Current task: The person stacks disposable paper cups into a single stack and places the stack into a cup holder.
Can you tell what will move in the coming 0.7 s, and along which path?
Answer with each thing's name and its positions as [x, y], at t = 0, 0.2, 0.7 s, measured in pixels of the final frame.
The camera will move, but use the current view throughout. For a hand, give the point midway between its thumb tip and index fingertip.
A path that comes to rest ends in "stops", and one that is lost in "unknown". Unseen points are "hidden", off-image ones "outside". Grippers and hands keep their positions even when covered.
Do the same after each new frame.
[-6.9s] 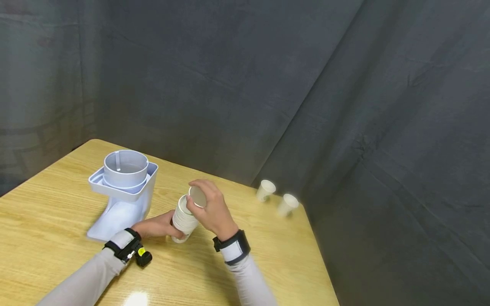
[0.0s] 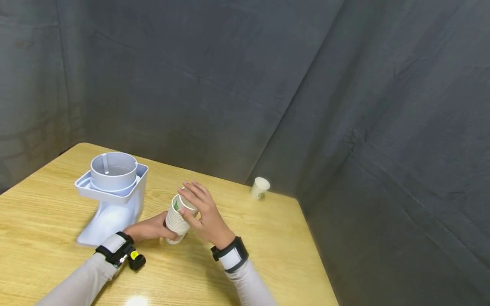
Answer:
right hand: [178, 202] [172, 207] [195, 191]

